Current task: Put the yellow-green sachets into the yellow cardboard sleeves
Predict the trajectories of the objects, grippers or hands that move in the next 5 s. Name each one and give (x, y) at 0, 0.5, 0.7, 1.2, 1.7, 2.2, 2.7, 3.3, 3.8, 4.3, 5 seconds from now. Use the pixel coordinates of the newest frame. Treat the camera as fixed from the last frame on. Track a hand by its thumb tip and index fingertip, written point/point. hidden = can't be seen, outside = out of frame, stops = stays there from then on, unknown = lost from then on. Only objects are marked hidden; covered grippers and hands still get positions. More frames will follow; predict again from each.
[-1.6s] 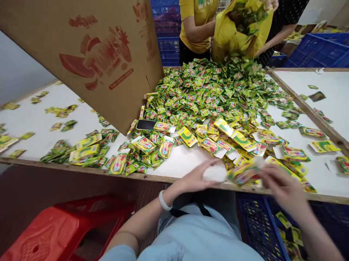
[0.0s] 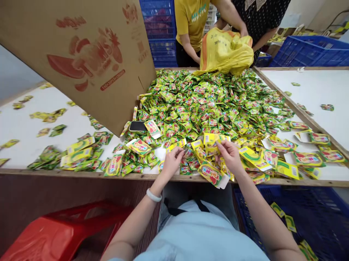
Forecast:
yellow cardboard sleeve: (212, 175) (212, 175) (212, 175) (212, 175) (212, 175) (217, 177) (210, 166) (212, 176) (263, 153) hidden hidden
bunch of yellow-green sachets: (214, 149) (202, 153) (206, 158) (214, 160) (211, 156) (250, 155) (231, 158) hidden hidden hidden hidden
left hand: (186, 151)/(186, 154) (203, 164)/(200, 156) (209, 167)/(204, 155) (210, 157)/(212, 163) (210, 157)/(211, 164) (217, 182)/(220, 168) (218, 181)/(215, 162) (220, 195)/(218, 165) (218, 182)/(219, 165) (189, 171)/(189, 163) (189, 153)/(188, 150)
right hand: (217, 146)/(217, 150) (203, 158)/(203, 153) (209, 166)/(208, 165) (216, 163)/(215, 151) (215, 162)/(217, 146) (247, 162)/(245, 160) (233, 164)/(232, 158) (225, 178)/(218, 179) (270, 158)/(271, 154) (207, 174)/(209, 177) (226, 164)/(231, 166)

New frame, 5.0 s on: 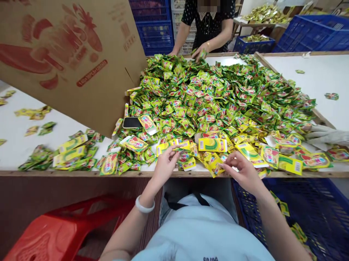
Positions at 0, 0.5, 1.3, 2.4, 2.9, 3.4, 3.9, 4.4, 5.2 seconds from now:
yellow cardboard sleeve: (213, 145) (213, 145) (205, 135) (220, 176) (322, 114) hidden hidden hidden hidden
bunch of yellow-green sachets: (215, 166) (199, 172) (254, 158) hidden hidden hidden hidden hidden hidden
bunch of yellow-green sachets: hidden hidden hidden hidden hidden hidden (197, 168) (200, 164) (205, 176)
left hand: (182, 153)/(183, 149) (198, 166)/(195, 162) (212, 144)/(213, 139) (227, 197)/(224, 160) (196, 157)/(199, 147) (187, 133)/(190, 131) (190, 140)/(194, 133) (183, 127)/(186, 130) (197, 173)/(203, 168)
right hand: (221, 165)/(227, 166) (204, 171)/(207, 156) (247, 160)/(247, 158) (236, 179)/(230, 183) (210, 156)/(213, 146) (214, 152)/(209, 147) (201, 164)/(199, 157) (207, 161)/(205, 154) (203, 178)/(199, 174)

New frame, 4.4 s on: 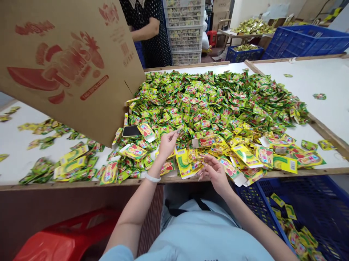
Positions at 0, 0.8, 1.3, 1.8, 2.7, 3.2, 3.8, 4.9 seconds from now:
yellow cardboard sleeve: (184, 162) (184, 162) (189, 158) (195, 154) (199, 181) (202, 183) (297, 121) (303, 133)
bunch of yellow-green sachets: (197, 167) (202, 179) (212, 177) (226, 151) hidden hidden hidden hidden
left hand: (180, 133)/(183, 135) (194, 176)/(200, 171) (185, 169)/(197, 161) (201, 164)/(201, 159) (209, 195)/(203, 160) (210, 204)/(208, 166) (189, 154)/(196, 146) (192, 156)/(195, 161)
right hand: (203, 164)/(202, 157) (201, 181)/(197, 177) (211, 176)/(210, 175) (223, 154)/(225, 152) (213, 182)/(210, 185) (211, 189)/(207, 197) (222, 165)/(220, 154) (201, 159)/(203, 159)

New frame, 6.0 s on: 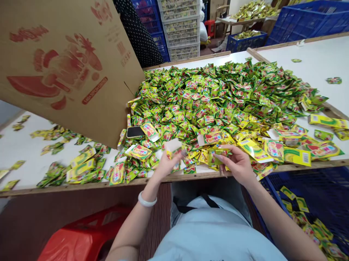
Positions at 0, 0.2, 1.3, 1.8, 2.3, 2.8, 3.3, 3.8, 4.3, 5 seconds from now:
yellow cardboard sleeve: (173, 149) (192, 164) hidden hidden hidden hidden hidden hidden hidden hidden
yellow cardboard sleeve: (169, 167) (169, 167) (169, 167) (169, 167) (169, 167) (172, 170) (182, 167) (195, 169) hidden hidden
bunch of yellow-green sachets: (220, 154) (200, 153) hidden hidden hidden hidden hidden hidden hidden hidden
bunch of yellow-green sachets: hidden hidden hidden (215, 147) (200, 157) (208, 164) (209, 161) hidden hidden hidden
left hand: (183, 153)/(180, 150) (208, 175)/(202, 160) (194, 166)/(194, 155) (179, 153)/(181, 154) (198, 160)/(199, 152) (183, 170)/(181, 160) (191, 176)/(189, 162) (206, 188)/(201, 155) (210, 175)/(210, 160) (177, 153)/(181, 148)
right hand: (216, 157)/(217, 153) (203, 156)/(201, 153) unknown

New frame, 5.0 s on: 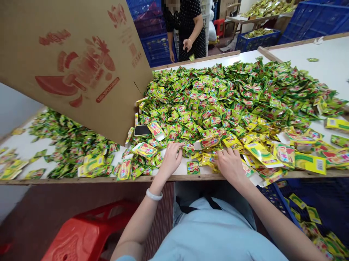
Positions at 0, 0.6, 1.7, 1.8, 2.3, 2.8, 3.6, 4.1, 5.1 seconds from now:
yellow cardboard sleeve: (207, 143) (207, 143) (207, 143) (210, 142) (194, 148) (205, 165) (214, 185) (331, 116) hidden
bunch of yellow-green sachets: hidden hidden (218, 154) (220, 156) (212, 159) (227, 151) hidden hidden hidden
left hand: (183, 151)/(187, 147) (193, 165)/(191, 160) (199, 143)/(197, 141) (200, 142)/(197, 141) (192, 158)/(194, 144) (216, 182)/(213, 173) (225, 209)/(228, 182) (213, 156)/(206, 148) (202, 157)/(204, 156)
right hand: (219, 156)/(219, 158) (214, 165)/(214, 160) (217, 155)/(216, 153) (223, 154)/(222, 153) (211, 161)/(210, 159) (228, 157)/(229, 151) (225, 192)/(218, 198) (305, 137)/(310, 130) (206, 158)/(212, 155)

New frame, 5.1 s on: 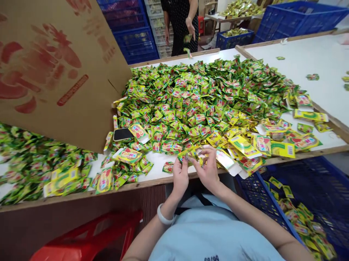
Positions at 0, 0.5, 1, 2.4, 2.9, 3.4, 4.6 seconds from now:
yellow cardboard sleeve: (227, 162) (233, 163) (209, 158) hidden hidden hidden hidden
bunch of yellow-green sachets: (191, 156) (285, 155) (232, 154) hidden hidden hidden hidden
bunch of yellow-green sachets: hidden hidden hidden hidden hidden (201, 150) (203, 158)
left hand: (188, 158)/(191, 156) (228, 166)/(229, 158) (219, 169)/(213, 152) (185, 140)/(187, 137) (189, 132)/(187, 130) (199, 144)/(202, 149) (196, 154)/(198, 158)
right hand: (192, 158)/(198, 154) (277, 159)/(276, 161) (232, 156)/(231, 155) (322, 88)/(347, 94) (212, 144)/(215, 139) (209, 150)/(207, 154) (211, 153)/(209, 157)

